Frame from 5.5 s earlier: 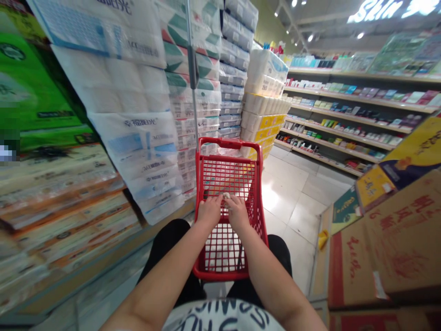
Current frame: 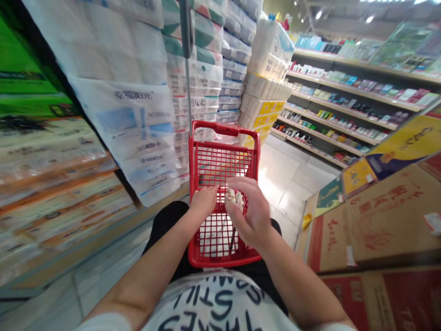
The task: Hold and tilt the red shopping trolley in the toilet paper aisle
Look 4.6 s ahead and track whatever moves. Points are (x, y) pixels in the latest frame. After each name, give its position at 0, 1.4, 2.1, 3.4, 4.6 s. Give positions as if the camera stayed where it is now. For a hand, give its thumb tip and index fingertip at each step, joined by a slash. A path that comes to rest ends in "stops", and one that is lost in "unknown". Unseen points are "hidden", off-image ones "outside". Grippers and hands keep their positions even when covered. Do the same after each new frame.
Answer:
right hand: (227, 207)/(226, 192) (237, 203)/(229, 193) (240, 204)/(232, 193) (230, 205)/(224, 195) (238, 203)/(231, 195)

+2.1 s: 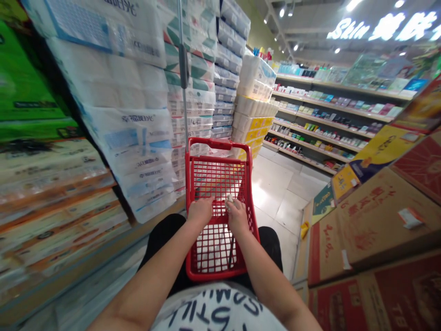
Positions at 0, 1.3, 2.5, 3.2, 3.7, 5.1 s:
crumpled white cleaning cloth: (230, 199) (225, 199) (232, 199) (233, 199) (218, 198) (229, 195)
right hand: (235, 211)/(227, 201) (226, 212)/(220, 203) (233, 210)/(226, 203) (233, 211)/(226, 202) (227, 209)/(217, 201) (229, 207)/(222, 198)

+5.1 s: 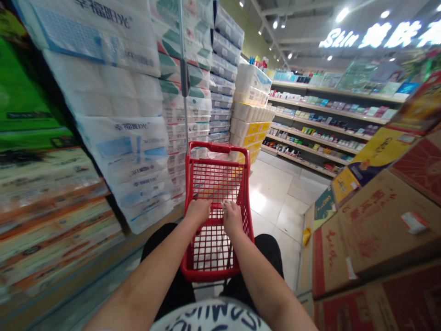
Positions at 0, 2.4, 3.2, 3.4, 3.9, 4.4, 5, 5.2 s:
red shopping trolley: (217, 211) (238, 194) stops
crumpled white cleaning cloth: (226, 203) (238, 200) (252, 198) (248, 201) (238, 209) (243, 209) (232, 210) (229, 212)
left hand: (210, 206)/(212, 203) (218, 214)/(221, 211) (208, 202)/(212, 201) (209, 203)/(212, 202) stops
right hand: (227, 215)/(219, 206) (240, 213)/(234, 201) (257, 204)/(253, 190) (253, 209)/(246, 200) (242, 214)/(237, 209) (247, 212)/(242, 206) (236, 212)/(232, 206) (233, 214)/(228, 210)

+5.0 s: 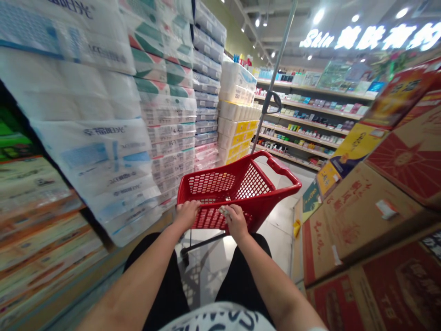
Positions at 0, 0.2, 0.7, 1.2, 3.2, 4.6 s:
red shopping trolley: (229, 197) (229, 197) (227, 197) (226, 197) (222, 192) (218, 194)
crumpled white cleaning cloth: (224, 211) (221, 214) (214, 210) (216, 216) hidden (217, 199)
left hand: (198, 207)/(200, 207) (198, 208)/(200, 207) (198, 209)/(200, 206) (196, 209)/(199, 206) (207, 204)/(212, 193) (204, 208)/(210, 195)
right hand: (228, 214)/(224, 208) (225, 216)/(219, 212) (217, 215)/(211, 208) (220, 220)/(214, 216) unknown

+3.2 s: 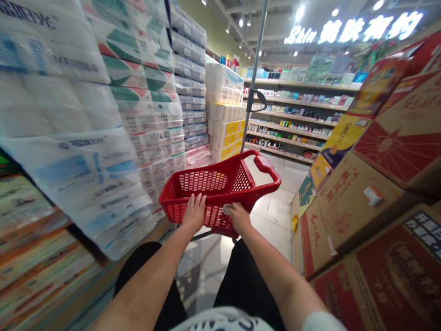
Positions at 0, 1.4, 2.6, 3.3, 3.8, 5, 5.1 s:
crumpled white cleaning cloth: hidden (208, 202) (242, 197) (238, 193) (236, 197) (221, 198) (222, 201)
left hand: (199, 209)/(204, 196) (196, 212)/(202, 199) (192, 213)/(199, 198) (194, 204)/(199, 189) (197, 200)/(201, 188) unknown

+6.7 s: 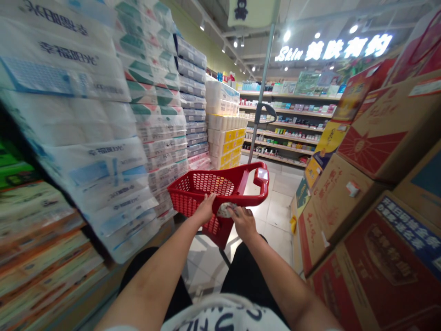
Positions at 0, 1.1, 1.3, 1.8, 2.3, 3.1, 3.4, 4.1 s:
crumpled white cleaning cloth: (225, 211) (235, 215) (238, 212) (234, 218) (234, 215) (231, 219) (229, 224) hidden
left hand: (208, 210)/(215, 195) (216, 212)/(222, 198) (215, 219)/(221, 207) (216, 221)/(222, 209) stops
right hand: (233, 216)/(227, 210) (245, 217)/(237, 211) (248, 218)/(241, 210) (242, 220)/(235, 215) (242, 220)/(235, 212) (238, 219)/(233, 216) (236, 225)/(230, 222) unknown

